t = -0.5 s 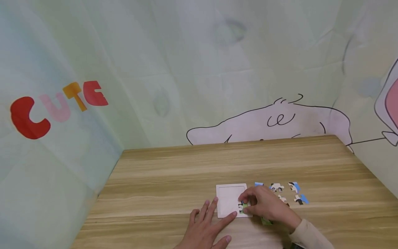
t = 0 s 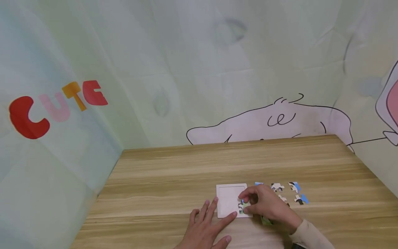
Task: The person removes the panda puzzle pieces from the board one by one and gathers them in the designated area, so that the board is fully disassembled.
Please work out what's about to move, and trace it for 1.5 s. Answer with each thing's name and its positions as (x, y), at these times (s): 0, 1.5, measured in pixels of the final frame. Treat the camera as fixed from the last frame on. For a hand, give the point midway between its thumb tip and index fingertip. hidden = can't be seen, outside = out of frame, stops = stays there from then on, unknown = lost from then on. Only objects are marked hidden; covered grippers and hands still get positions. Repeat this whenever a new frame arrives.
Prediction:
green panda puzzle piece: (244, 206) (265, 202)
right hand: (233, 205) (253, 196)

